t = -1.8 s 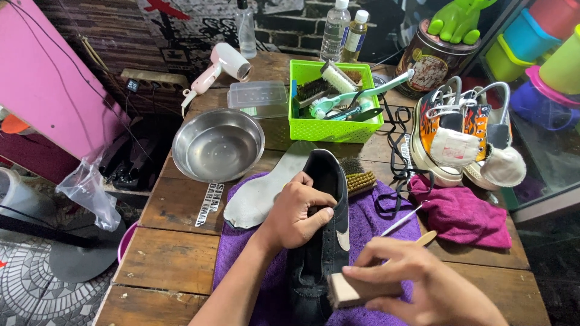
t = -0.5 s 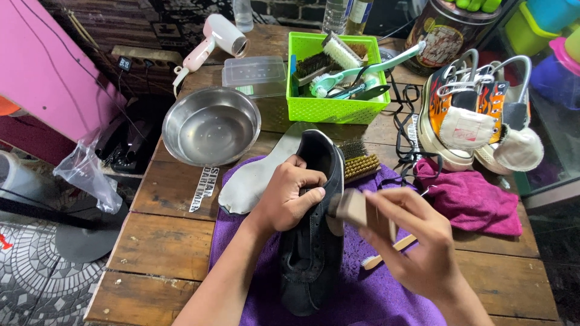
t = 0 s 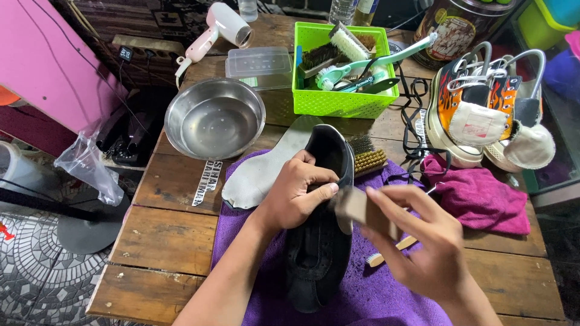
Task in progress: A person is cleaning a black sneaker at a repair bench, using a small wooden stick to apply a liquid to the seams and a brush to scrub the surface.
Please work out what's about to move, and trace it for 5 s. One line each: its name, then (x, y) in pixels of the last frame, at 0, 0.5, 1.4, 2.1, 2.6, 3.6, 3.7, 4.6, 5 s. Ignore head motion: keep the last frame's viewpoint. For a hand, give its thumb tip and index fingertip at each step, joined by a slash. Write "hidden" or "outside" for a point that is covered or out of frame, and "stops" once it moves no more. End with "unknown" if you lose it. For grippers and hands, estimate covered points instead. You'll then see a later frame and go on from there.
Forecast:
black sneaker: (321, 220) (323, 219) (326, 215) stops
wooden block brush: (367, 212) (362, 245) (397, 175) stops
thin white-handled pick tool: (430, 190) (430, 190) (430, 190) (389, 200) (376, 221) (376, 209) (373, 213) (374, 199) (368, 202)
left hand: (337, 187)/(335, 197) (339, 187)/(336, 200) (343, 183)/(336, 197) (348, 188)/(347, 195) (349, 185)/(346, 193) (351, 188)/(349, 197) (352, 189)/(349, 195) (346, 183)/(341, 201) (347, 182)/(335, 201)
right hand: (363, 226)/(369, 192) (369, 259)/(365, 243) (406, 236)/(401, 229) (382, 205)/(375, 197) (365, 225)/(379, 225) (364, 211)/(378, 216) (361, 217)/(374, 221) (367, 200)/(374, 202) (362, 203)/(369, 206)

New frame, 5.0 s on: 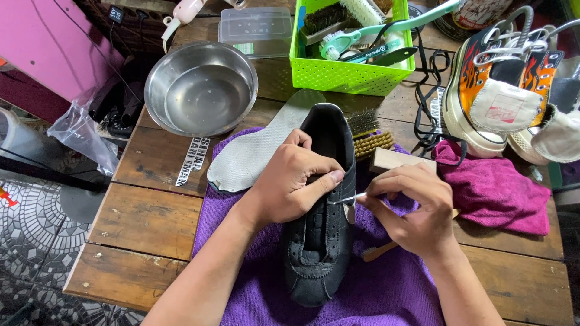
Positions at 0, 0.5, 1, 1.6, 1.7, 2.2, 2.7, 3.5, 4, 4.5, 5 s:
thin white-handled pick tool: (366, 195) (373, 186) (378, 180) (365, 216) (367, 214) (366, 224) (364, 223) (364, 223) (362, 236) (356, 243) (394, 210)
left hand: (343, 170)/(328, 191) (341, 172)/(329, 191) (329, 194)/(341, 188) (326, 194)/(340, 185) (327, 193)/(342, 184) (327, 193)/(343, 183) (328, 194)/(344, 184) (328, 194)/(348, 182) (332, 191)/(346, 182) (334, 192)/(347, 181) (321, 182)/(333, 166)
right hand: (360, 193)/(367, 198) (366, 184)/(373, 190) (370, 177)/(378, 181) (356, 215)/(365, 218) (358, 212)/(368, 217) (354, 228)/(364, 232) (351, 227)/(362, 230) (353, 225)/(364, 229) (348, 239)/(367, 240) (341, 247)/(360, 249) (383, 213)/(395, 215)

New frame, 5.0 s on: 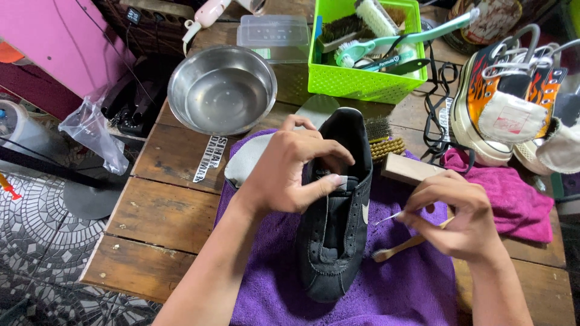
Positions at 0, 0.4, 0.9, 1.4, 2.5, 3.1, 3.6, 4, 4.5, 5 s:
black sneaker: (336, 206) (335, 206) (338, 209) (349, 214) (344, 212) (347, 212) (347, 212) (347, 212) (345, 212) (340, 211)
thin white-handled pick tool: (406, 212) (426, 185) (418, 185) (405, 216) (375, 250) (377, 242) (376, 232) (379, 227) (377, 219) (372, 227)
left hand: (340, 182)/(352, 167) (337, 190)/(325, 179) (351, 184)/(325, 183) (369, 169)/(346, 185) (364, 170)/(349, 182) (364, 168)/(350, 182) (363, 168)/(346, 183) (362, 168)/(347, 183) (363, 168)/(348, 184) (369, 184)/(350, 190)
right hand: (395, 215)/(407, 217) (419, 181)/(429, 186) (410, 180)/(420, 188) (389, 218)/(396, 214) (356, 258)/(380, 252) (358, 242)/(379, 239) (360, 232)/(377, 230) (362, 230)/(379, 225) (363, 224)/(380, 220) (356, 229)/(374, 226)

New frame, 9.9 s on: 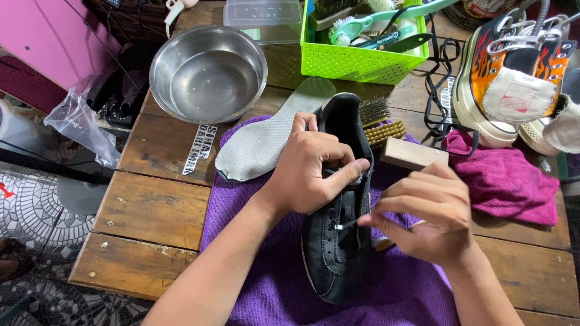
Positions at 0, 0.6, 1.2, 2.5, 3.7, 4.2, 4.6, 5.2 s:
black sneaker: (337, 199) (349, 226) stops
thin white-handled pick tool: (372, 216) (377, 230) (380, 223) (382, 217) (380, 223) (378, 226) (384, 222) (378, 234)
left hand: (369, 165)/(350, 181) (387, 188)/(362, 203) (383, 189)/(352, 203) (384, 188)/(354, 205) (383, 187)/(347, 202) stops
right hand: (353, 216)/(375, 215) (364, 231)/(381, 225) (363, 226)/(388, 223) (365, 217)/(397, 216) (361, 223)/(392, 222) (359, 229)/(390, 228) (368, 221)/(396, 222) (357, 236)/(387, 236)

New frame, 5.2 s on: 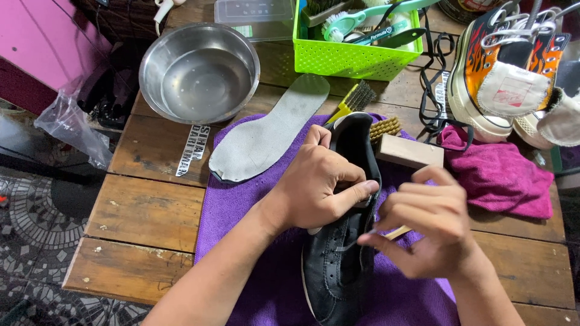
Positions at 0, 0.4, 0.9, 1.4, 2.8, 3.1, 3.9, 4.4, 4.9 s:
black sneaker: (342, 223) (343, 222) (341, 221) (342, 222) (343, 222) (342, 220) (349, 221) (355, 215) (354, 213)
thin white-handled pick tool: (373, 233) (376, 230) (364, 247) (375, 221) (382, 205) (378, 208) (378, 216) (399, 210) (398, 202)
left hand: (376, 187)/(339, 201) (377, 185)/(343, 202) (376, 185)/(351, 203) (376, 184)/(340, 200) (378, 185)/(345, 201) (378, 183)/(350, 200) (369, 188)/(351, 199) (374, 176)/(361, 194) (375, 177)/(361, 197)
right hand: (353, 235)/(382, 235) (358, 229)/(389, 231) (345, 251)/(375, 246) (357, 220)/(392, 226) (363, 207)/(395, 209) (360, 209)/(389, 211) (364, 218)/(389, 217) (382, 210)/(408, 213) (383, 203)/(407, 206)

